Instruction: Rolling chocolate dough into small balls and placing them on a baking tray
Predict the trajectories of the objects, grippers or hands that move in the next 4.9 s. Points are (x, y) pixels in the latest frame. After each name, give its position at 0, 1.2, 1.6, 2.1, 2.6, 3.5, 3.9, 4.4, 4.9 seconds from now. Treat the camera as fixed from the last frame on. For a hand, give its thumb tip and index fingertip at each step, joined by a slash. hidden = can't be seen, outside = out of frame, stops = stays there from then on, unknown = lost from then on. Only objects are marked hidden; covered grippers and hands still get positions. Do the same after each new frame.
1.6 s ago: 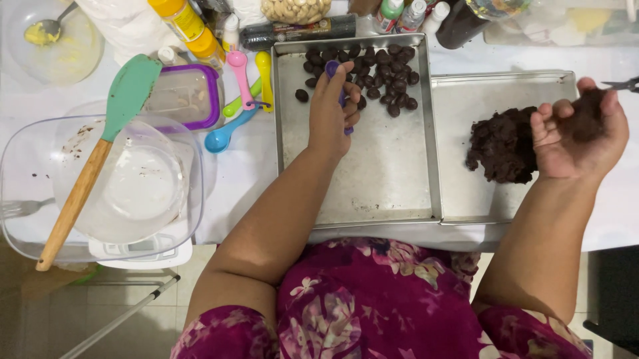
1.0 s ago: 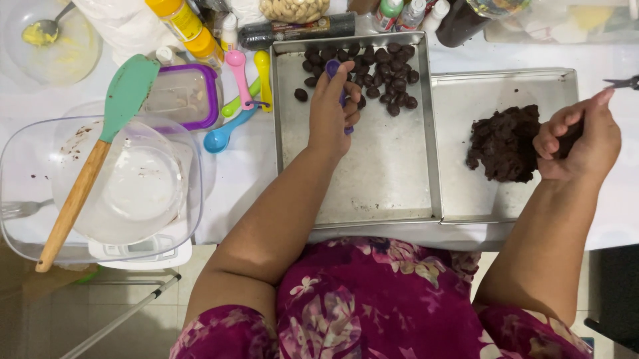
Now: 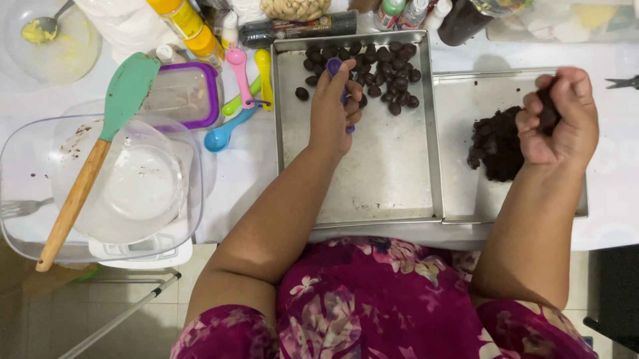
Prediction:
purple measuring spoon: (343, 96) (343, 95) (355, 101) (362, 105) (373, 112) (376, 122) (376, 117) stops
fist-sized lump of chocolate dough: (548, 108) (456, 86) (451, 103) (449, 105) hidden hidden (444, 108) stops
small chocolate dough ball: hidden hidden hidden hidden (409, 87) (398, 89) (393, 90) (390, 93) hidden
left hand: (344, 67)/(355, 61) (344, 67)/(353, 60) (363, 75)/(373, 73) (379, 80)/(385, 82) (377, 84)/(399, 93) (390, 88)/(399, 96) (387, 82)/(408, 103) (377, 83)/(402, 99) (377, 83)/(399, 108)
right hand: (558, 78)/(566, 81) (451, 94)/(467, 75) (450, 115)/(469, 89) (474, 112)/(459, 103) (404, 103)/(402, 71) (391, 95)/(389, 88) (438, 79)/(432, 72) (406, 88)/(408, 80) (390, 95)/(391, 86)

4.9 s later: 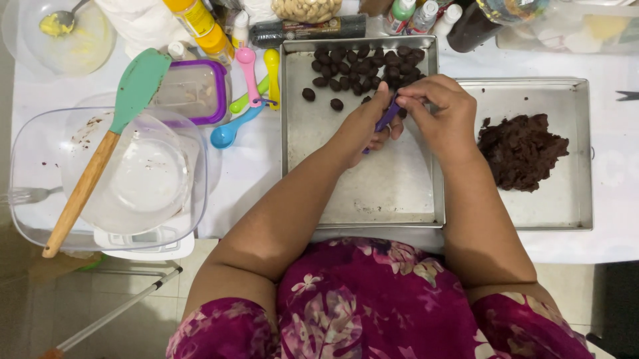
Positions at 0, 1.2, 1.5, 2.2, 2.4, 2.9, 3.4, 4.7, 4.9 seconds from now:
left hand: (384, 85)/(406, 111) (390, 86)/(409, 106) (391, 85)/(405, 102) (392, 85)/(404, 102) (397, 92)/(407, 99) (391, 89)/(405, 105) (393, 90)/(413, 103) (388, 90)/(407, 123) (387, 79)/(403, 122)
right hand: (398, 98)/(399, 89) (470, 95)/(464, 89) (430, 81)/(433, 74) (401, 99)/(404, 86) (405, 94)/(402, 93) (397, 97)/(400, 96) (483, 70)/(475, 81) (403, 96)/(406, 96) (408, 90)/(404, 94)

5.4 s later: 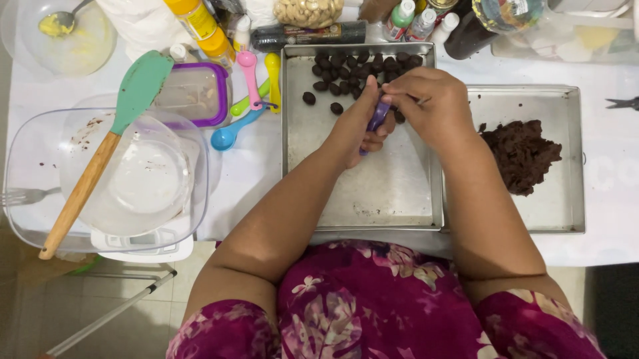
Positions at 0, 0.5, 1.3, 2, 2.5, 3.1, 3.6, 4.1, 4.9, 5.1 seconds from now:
purple measuring spoon: (377, 119) (379, 119) (382, 120) (382, 120) (361, 105) (367, 106) (369, 109) (371, 109) (381, 126) (380, 125)
small chocolate dough ball: hidden hidden hidden hidden hidden hidden hidden (475, 100) (396, 106) (396, 104)
left hand: (372, 77)/(403, 97) (383, 86)/(401, 94) (380, 80)/(397, 116) (373, 78)/(401, 99) (353, 73)/(381, 86) (361, 76)/(388, 90) (366, 76)/(392, 93) (368, 78)/(393, 95) (388, 100)/(396, 121) (389, 97)/(396, 117)
right hand: (385, 92)/(383, 88) (387, 90)/(390, 81) (397, 112)/(400, 87) (415, 90)/(409, 81) (467, 64)/(455, 55) (449, 115)/(451, 104) (472, 108)/(460, 106) (472, 93)/(462, 90) (395, 111)/(392, 95) (391, 105)/(389, 96)

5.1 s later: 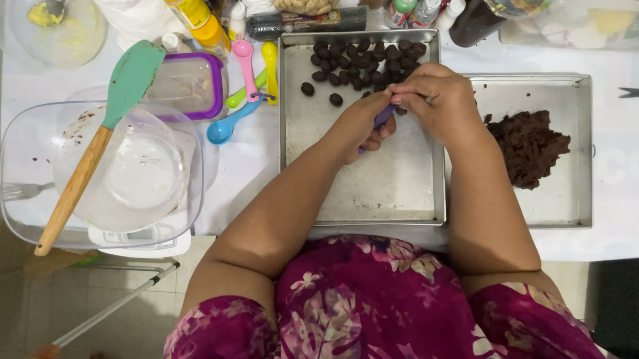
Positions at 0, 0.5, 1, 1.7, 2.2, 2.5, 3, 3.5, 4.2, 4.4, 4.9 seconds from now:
left hand: (391, 88)/(398, 109) (396, 86)/(407, 103) (391, 79)/(412, 100) (389, 82)/(396, 106) (391, 80)/(396, 101) (389, 80)/(411, 98) (392, 79)/(415, 99) (390, 75)/(399, 102) (382, 68)/(401, 106) (382, 69)/(413, 98) (378, 65)/(398, 103)
right hand: (393, 97)/(391, 87) (401, 91)/(398, 84) (448, 72)/(442, 71) (391, 94)/(389, 86) (394, 86)/(399, 86) (441, 68)/(435, 71) (422, 84)/(423, 71) (404, 81)/(396, 76) (401, 77)/(400, 73) (393, 82)/(398, 81) (387, 90)/(391, 78)

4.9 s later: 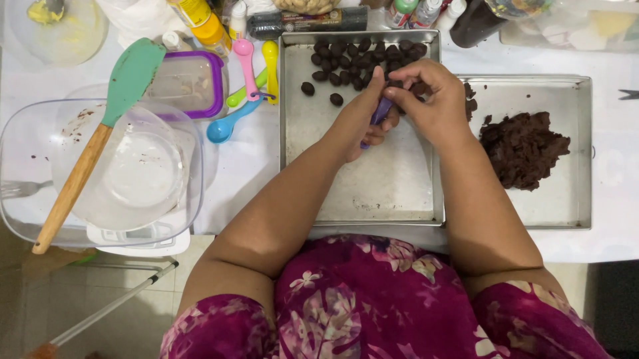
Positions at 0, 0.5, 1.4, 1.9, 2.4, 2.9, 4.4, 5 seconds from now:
purple measuring spoon: (380, 112) (380, 110) (383, 115) (382, 113) (363, 97) (366, 98) stops
left hand: (379, 64)/(399, 103) (381, 67)/(396, 103) (386, 71)/(408, 109) (383, 72)/(407, 107) (355, 63)/(380, 80) (360, 65)/(385, 80) stops
right hand: (388, 89)/(392, 77) (391, 84)/(390, 80) (388, 93)/(391, 84) (405, 81)/(397, 67) (505, 67)/(491, 57) (494, 108)/(465, 86) (490, 120)/(489, 108) (476, 128)/(476, 104)

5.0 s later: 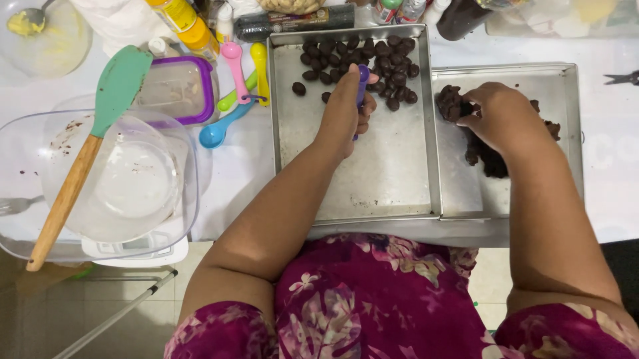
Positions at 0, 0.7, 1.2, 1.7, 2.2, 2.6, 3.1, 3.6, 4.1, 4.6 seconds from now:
purple measuring spoon: (360, 98) (373, 109) stops
small chocolate dough ball: (466, 109) (428, 77) (386, 92) (384, 82) stops
left hand: (354, 65)/(377, 79) (368, 71)/(395, 96) (378, 83)/(389, 94) (373, 76)/(390, 90) (376, 74)/(391, 83) (369, 69)/(391, 91) (375, 72)/(393, 104) (374, 73)/(391, 95) (374, 75)/(393, 86) (379, 77)/(394, 82)
right hand: (466, 121)/(465, 97) (435, 77)/(428, 67) (391, 92)/(391, 82) (400, 73)/(394, 65) (382, 85)/(381, 82) (394, 81)/(392, 74) (382, 90)/(384, 71) (390, 83)/(393, 73) (399, 72)/(400, 70) (383, 88)/(387, 75)

